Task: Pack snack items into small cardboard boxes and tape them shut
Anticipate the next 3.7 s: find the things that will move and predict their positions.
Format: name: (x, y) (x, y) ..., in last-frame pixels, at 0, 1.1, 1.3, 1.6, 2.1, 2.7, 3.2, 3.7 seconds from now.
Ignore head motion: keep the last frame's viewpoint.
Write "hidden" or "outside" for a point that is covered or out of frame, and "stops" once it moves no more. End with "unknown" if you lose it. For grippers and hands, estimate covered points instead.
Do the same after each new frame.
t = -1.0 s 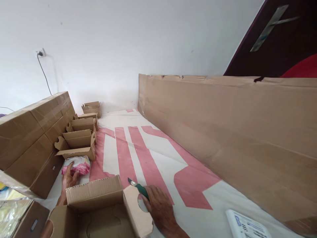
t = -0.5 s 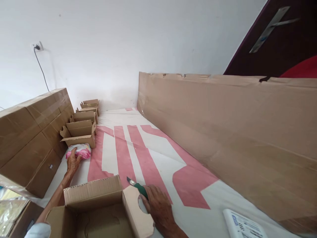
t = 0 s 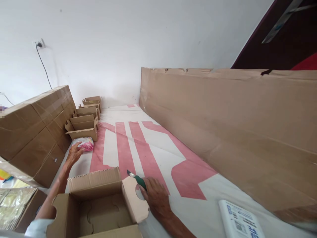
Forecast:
small open cardboard box: (99, 206) (95, 203) (86, 183) (75, 151) (74, 144) (72, 144) stops

